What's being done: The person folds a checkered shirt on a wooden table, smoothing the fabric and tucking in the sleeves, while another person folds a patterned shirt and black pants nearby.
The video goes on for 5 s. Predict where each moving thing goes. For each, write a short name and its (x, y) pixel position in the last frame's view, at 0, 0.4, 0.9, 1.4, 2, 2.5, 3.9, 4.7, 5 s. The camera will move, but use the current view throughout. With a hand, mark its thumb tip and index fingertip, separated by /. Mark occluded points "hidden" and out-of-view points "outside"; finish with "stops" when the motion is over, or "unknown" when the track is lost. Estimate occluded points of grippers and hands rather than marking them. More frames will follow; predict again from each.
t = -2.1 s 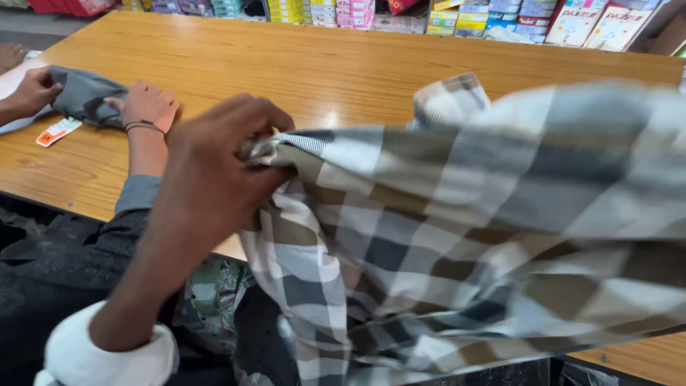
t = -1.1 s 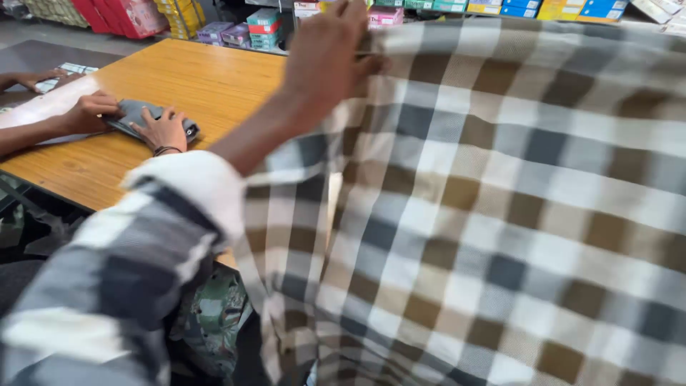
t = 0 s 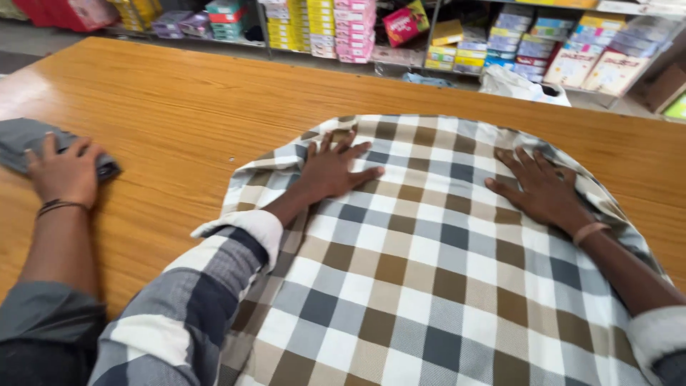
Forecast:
brown, grey and white checkered shirt: (429, 257) (423, 260) (451, 272) (444, 284) (436, 343) (383, 310) (399, 287) (384, 274) (386, 275)
left hand: (380, 174)/(368, 142) (381, 169)/(370, 141) outside outside (534, 291)/(510, 224) (449, 186)/(404, 108) (340, 148)/(325, 114) (36, 158)/(52, 155) (13, 157)/outside
right hand: (492, 189)/(500, 153) (492, 179)/(500, 151) (604, 253)/(629, 217) outside outside outside (469, 160)/(477, 141) stops

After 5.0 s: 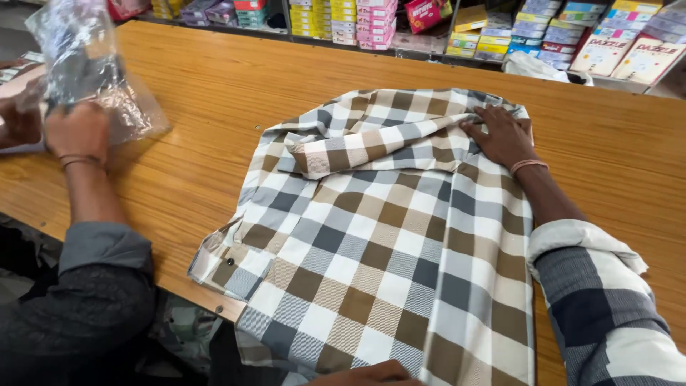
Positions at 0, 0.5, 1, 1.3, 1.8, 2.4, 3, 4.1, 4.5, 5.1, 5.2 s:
brown, grey and white checkered shirt: (386, 231) (388, 226) (404, 179) (471, 165) (468, 183) (461, 173) stops
left hand: (71, 109)/(59, 106) (302, 262)/(298, 222) (306, 242)/(327, 192) (297, 210)/(302, 188) (273, 183)/(272, 157) (432, 238)/(439, 188) (392, 190)/(404, 166) (404, 201)/(406, 162) (351, 160)/(325, 142) (382, 185)/(380, 148) (377, 185)/(375, 153)
right hand: (462, 125)/(476, 108) (465, 130)/(481, 114) (530, 141)/(566, 131) (597, 184)/(632, 211) (531, 221)/(558, 189) (469, 228)/(475, 190) (488, 216)/(501, 175) (465, 237)/(467, 192) (466, 237)/(467, 193) (470, 231)/(469, 196) (475, 220)/(476, 198)

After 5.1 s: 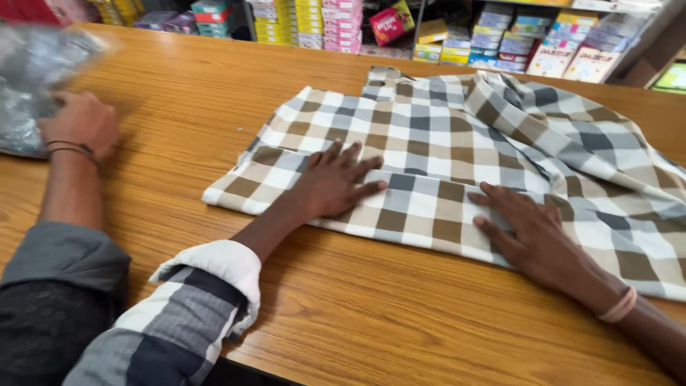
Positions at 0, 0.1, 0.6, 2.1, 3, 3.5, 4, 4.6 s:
brown, grey and white checkered shirt: (461, 172) (461, 172) (461, 172) (498, 171) (469, 170) (458, 167) (462, 173) (470, 169)
left hand: (382, 184)/(377, 147) (377, 185)/(371, 153) (433, 118)/(441, 87) (393, 167)/(408, 141) (282, 121)/(311, 104) (243, 147)/(287, 146) (298, 162)/(304, 135) (320, 138)/(339, 118)
right hand: (479, 229)/(473, 194) (484, 217)/(480, 195) (463, 228)/(471, 186) (507, 205)/(512, 180) (518, 214)/(506, 195) (517, 227)/(504, 220) (506, 195)/(504, 214) (504, 197)/(522, 162)

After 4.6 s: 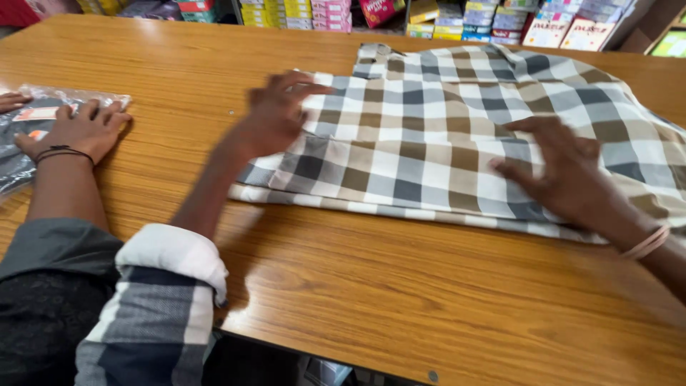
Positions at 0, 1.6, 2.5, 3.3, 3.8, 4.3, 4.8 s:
left hand: (309, 117)/(327, 95) (378, 175)/(383, 131) unknown
right hand: (495, 164)/(511, 130) (509, 207)/(509, 166) (487, 196)/(509, 146) (496, 211)/(515, 163) (488, 195)/(503, 149) (507, 215)/(478, 201) (475, 214)/(486, 158)

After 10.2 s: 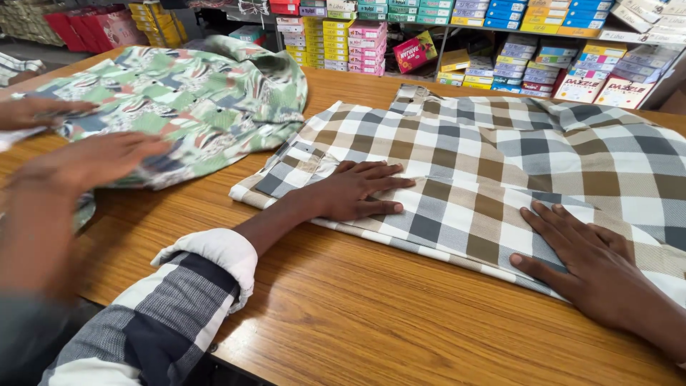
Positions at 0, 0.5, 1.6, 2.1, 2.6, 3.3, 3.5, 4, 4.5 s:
left hand: (397, 213)/(412, 183) (397, 212)/(412, 181) (393, 210)/(410, 179) (382, 198)/(390, 172) (397, 206)/(411, 179) (361, 180)/(368, 156) (357, 178)/(362, 153) (362, 184)/(366, 159) (401, 210)/(408, 174)
right hand: (524, 265)/(527, 213) (528, 267)/(524, 216) (536, 252)/(532, 208) (597, 231)/(613, 208) (569, 247)/(564, 209) unknown

